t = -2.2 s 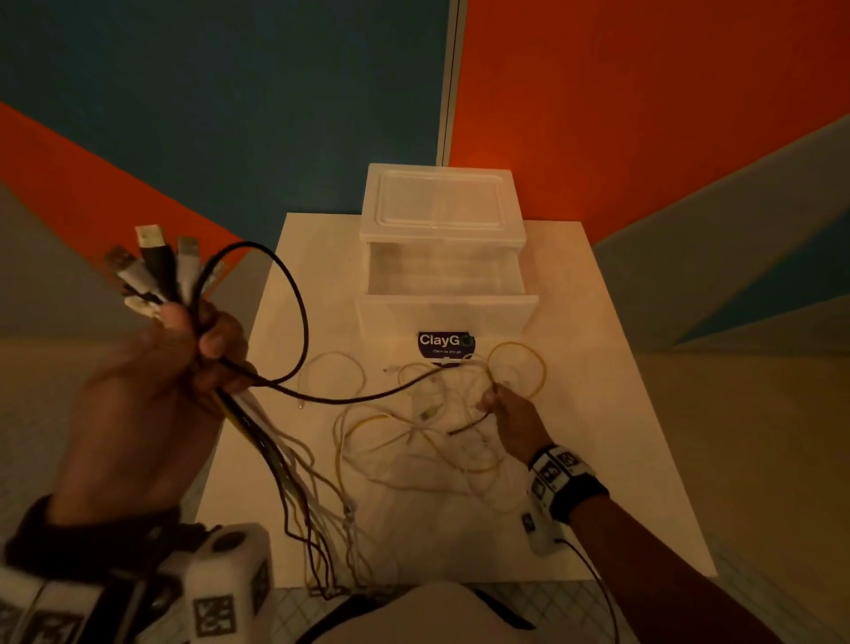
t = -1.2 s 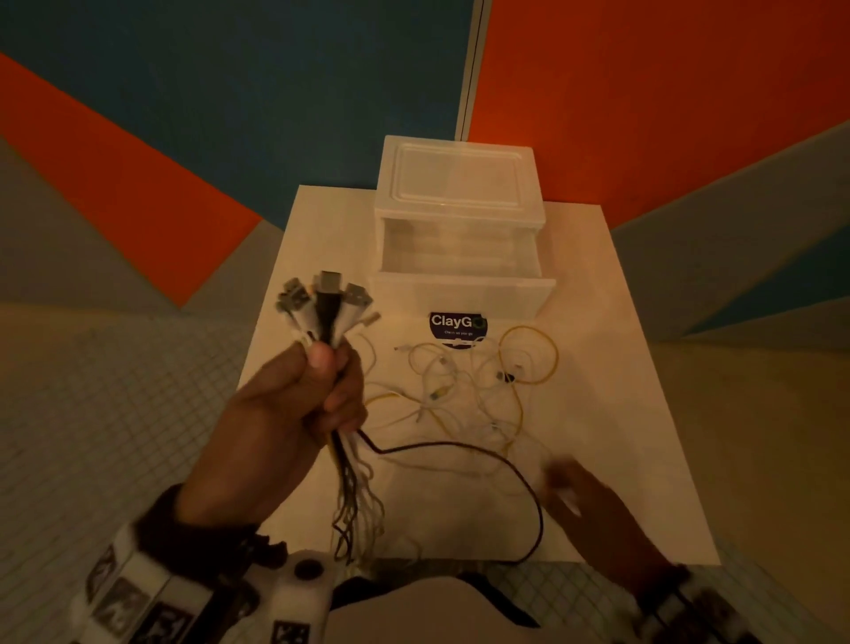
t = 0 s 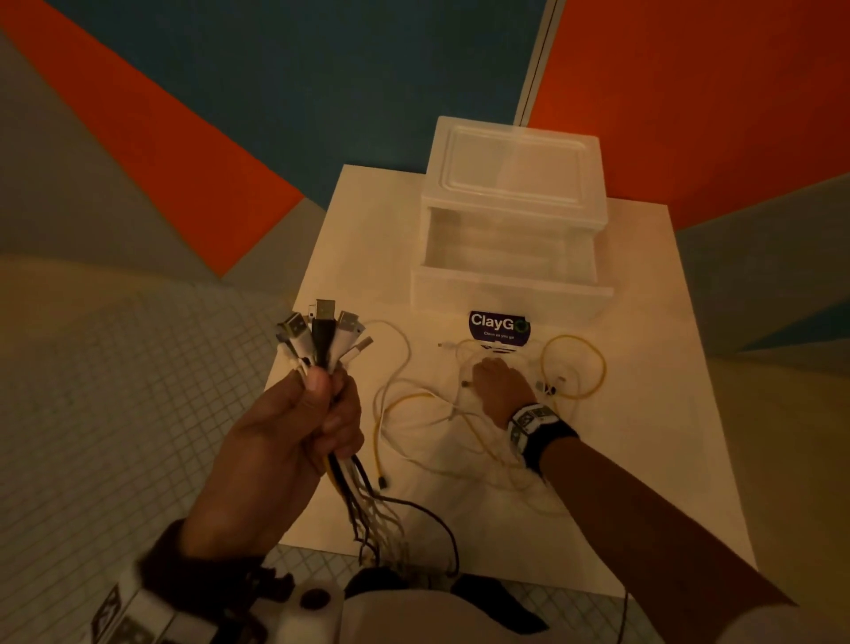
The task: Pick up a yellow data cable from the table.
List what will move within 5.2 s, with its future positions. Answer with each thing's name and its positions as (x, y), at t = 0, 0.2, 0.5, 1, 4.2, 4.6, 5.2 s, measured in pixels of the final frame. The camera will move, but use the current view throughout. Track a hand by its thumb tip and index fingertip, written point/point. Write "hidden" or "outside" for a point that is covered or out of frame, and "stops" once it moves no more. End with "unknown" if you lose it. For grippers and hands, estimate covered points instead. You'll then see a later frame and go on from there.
bundle of data cables: (339, 462) (332, 453) (386, 426) (424, 416) (325, 479) (466, 517) (418, 516)
black data cable: (422, 509) (422, 509) (445, 502) (448, 496) (425, 551) (462, 556) (524, 563)
pale yellow data cable: (452, 474) (489, 473) (566, 383) (430, 452) (417, 460) (439, 467) (473, 477)
left hand: (328, 371)/(341, 398) (320, 360)/(331, 385) (368, 329)/(381, 354) (416, 331)/(444, 341) (326, 375)/(319, 405) (478, 409)/(466, 429) (430, 419)/(423, 437)
right hand: (481, 384)/(476, 377) (517, 305)/(518, 304) (561, 272)/(564, 281) (445, 332)/(439, 325) unknown

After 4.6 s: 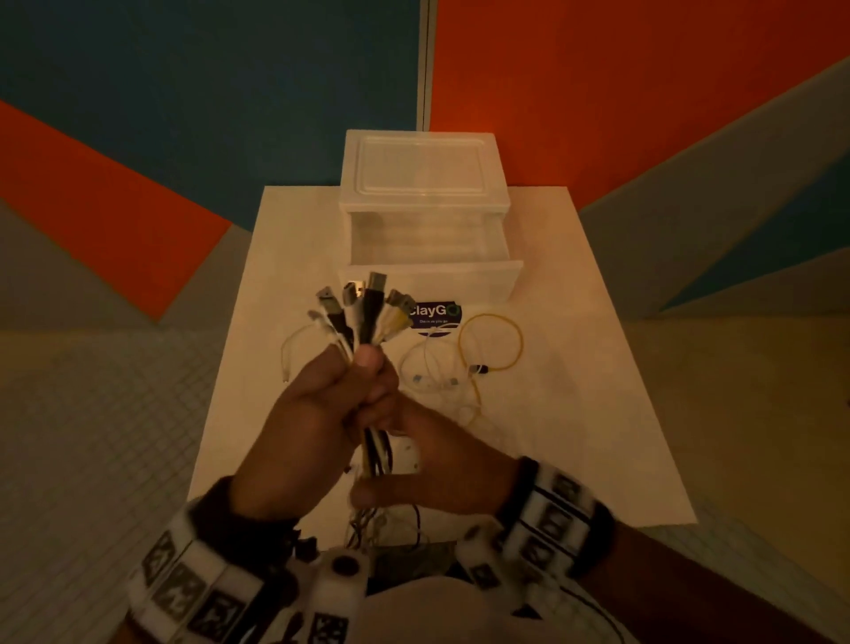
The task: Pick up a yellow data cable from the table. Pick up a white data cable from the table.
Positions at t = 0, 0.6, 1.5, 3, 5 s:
bundle of data cables: (373, 445) (325, 446) (383, 392) (345, 395) (321, 427)
black data cable: (373, 477) (421, 466) (419, 461) (387, 482) (373, 473)
pale yellow data cable: (346, 408) (376, 408) (422, 395) (391, 418) hidden
yellow data cable with black plugs: (477, 405) (477, 405) (474, 397) (402, 376) (357, 439)
left hand: (370, 350)/(366, 373) (323, 361)/(328, 385) (368, 316)/(372, 325) (338, 307)/(352, 328) (318, 342)/(323, 362)
right hand: (360, 473)/(350, 416) (495, 403)/(481, 390) (446, 300)/(444, 300) (413, 301)/(420, 336) (554, 462)/(547, 421)

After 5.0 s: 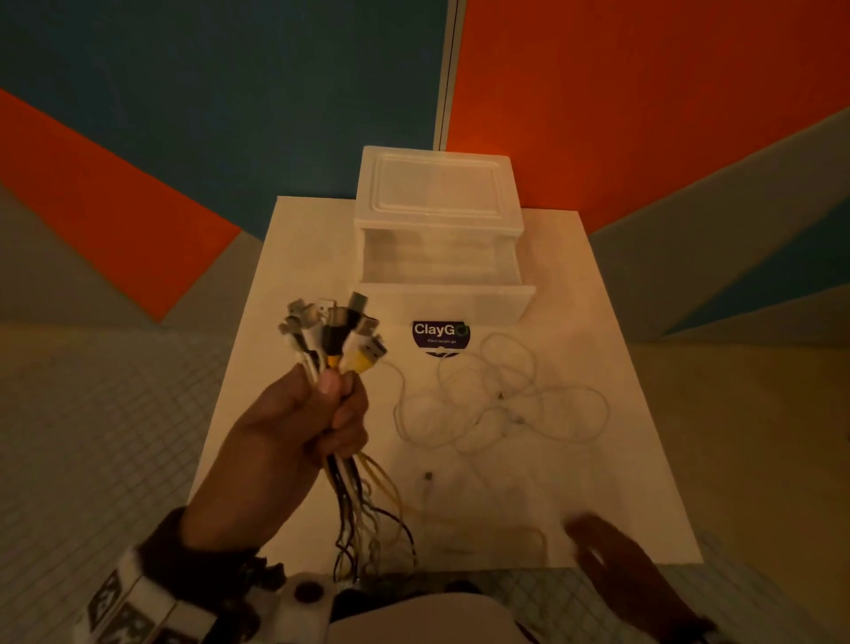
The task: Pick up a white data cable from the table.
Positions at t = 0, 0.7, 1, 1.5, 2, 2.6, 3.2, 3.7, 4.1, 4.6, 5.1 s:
bundle of data cables: (343, 467) (297, 506) (302, 485) (372, 437) (360, 438) (369, 439) (267, 434) (253, 409) (271, 421) (266, 433) (318, 473)
yellow data cable with black plugs: (392, 498) (364, 548) (370, 531) (418, 495) (407, 494) (412, 488) hidden hidden hidden hidden hidden
white data cable: (478, 478) (478, 478) (465, 452) (420, 364) (399, 411) (385, 386) (423, 391) (373, 376) (426, 459) (297, 381) hidden
left hand: (343, 379)/(346, 398) (291, 418)/(303, 431) (297, 395)/(300, 410) (340, 346)/(366, 364) (353, 361)/(356, 380) (357, 355)/(377, 373) (242, 340)/(242, 337) (198, 309)/(206, 306) (239, 329)/(243, 335) (240, 327)/(270, 361) (311, 363)/(312, 394)
right hand: (569, 503)/(561, 458) (446, 558)/(453, 499) (458, 441)/(442, 444) (431, 360)/(424, 355) (381, 397)/(370, 398) (369, 368)/(382, 389) (451, 377)/(455, 400) (451, 415)/(449, 430) (505, 327)/(493, 361) outside (578, 548)/(546, 519)

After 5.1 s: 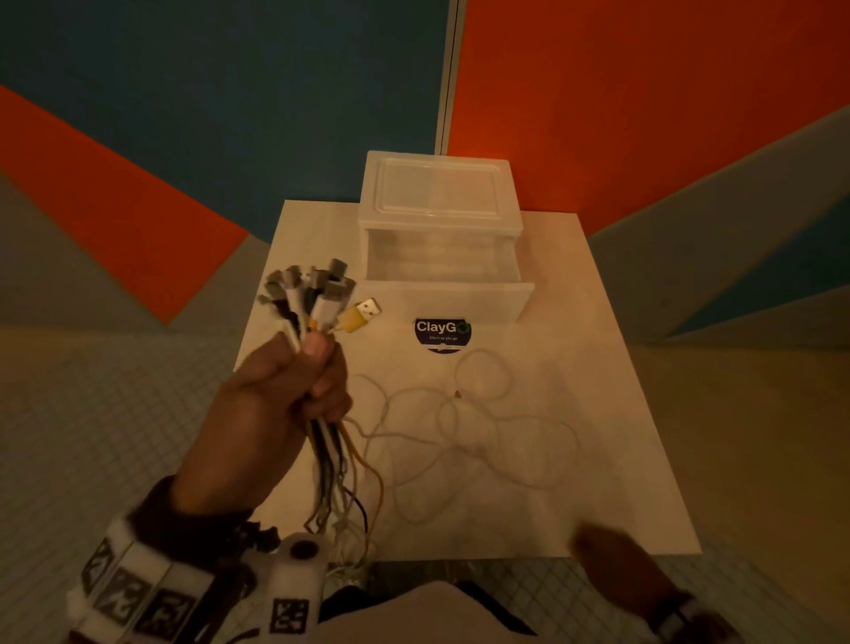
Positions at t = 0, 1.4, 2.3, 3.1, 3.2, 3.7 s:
bundle of data cables: (325, 438) (276, 435) (276, 435) (307, 405) (317, 393) (357, 388)
white data cable: (542, 451) (498, 363) (497, 400) (469, 334) (463, 356) (370, 379)
left hand: (320, 337)/(320, 366) (256, 339)/(262, 354) (274, 344)/(274, 362) (296, 316)/(298, 335) (306, 312)/(309, 325) (350, 315)/(374, 320)
right hand: (572, 522)/(544, 504) (515, 318)/(494, 325) (481, 414)/(473, 398) (498, 244)/(484, 236) (468, 259)/(458, 262) (353, 299)/(369, 302)

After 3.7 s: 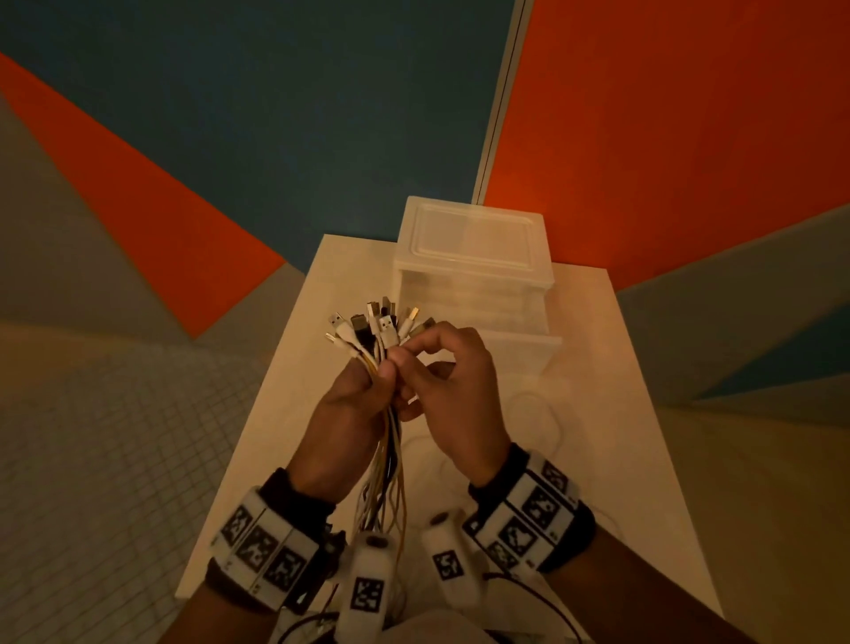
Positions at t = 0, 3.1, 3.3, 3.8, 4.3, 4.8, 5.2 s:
bundle of data cables: (389, 438) (355, 430) (386, 435) (356, 431) (378, 417) (370, 416) (383, 413)
white data cable: (405, 432) (413, 462) hidden hidden hidden hidden hidden
white data cable: (446, 470) (446, 470) (446, 470) (446, 470) (446, 470) (448, 451) (389, 359)
left hand: (390, 364)/(412, 371) (353, 325)/(367, 345) (393, 325)/(402, 344) (358, 327)/(371, 347) (372, 328)/(384, 345) (367, 330)/(377, 347) (381, 336)/(392, 343)
right hand: (395, 349)/(410, 352) (580, 530)/(566, 497) (411, 463)/(400, 401) (401, 611)/(393, 577) (461, 476)/(451, 456) (440, 435)/(455, 429) (485, 354)/(476, 347)

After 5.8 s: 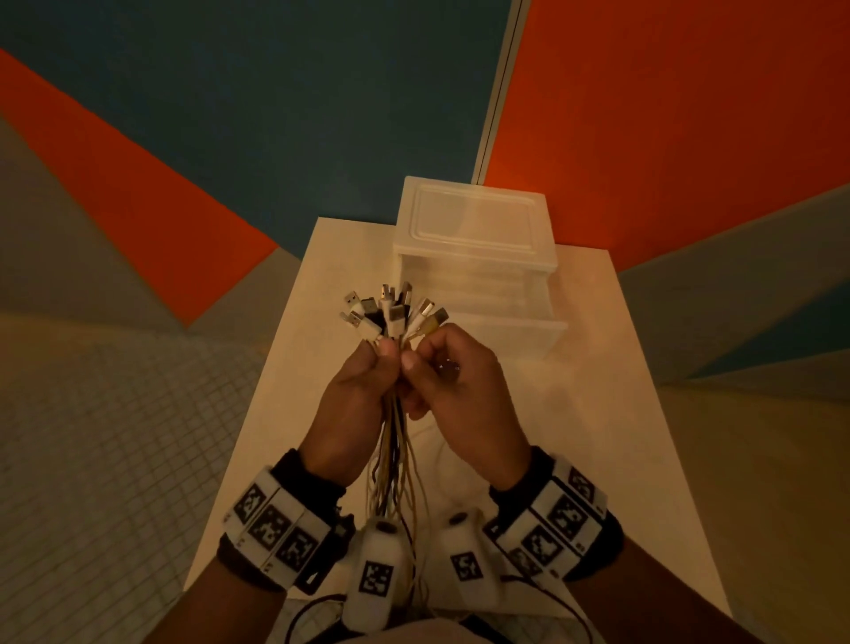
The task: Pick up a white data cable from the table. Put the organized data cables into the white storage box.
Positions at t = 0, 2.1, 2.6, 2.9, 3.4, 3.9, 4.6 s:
bundle of data cables: (393, 425) (455, 401) (371, 343) (413, 356) (518, 387) (498, 413) (565, 343)
white data cable: (436, 458) (576, 589) hidden hidden hidden hidden hidden
left hand: (391, 337)/(414, 359) (481, 268)/(497, 303) unknown
right hand: (407, 353)/(417, 364) (450, 425)/(442, 366) (480, 602)/(464, 549) unknown

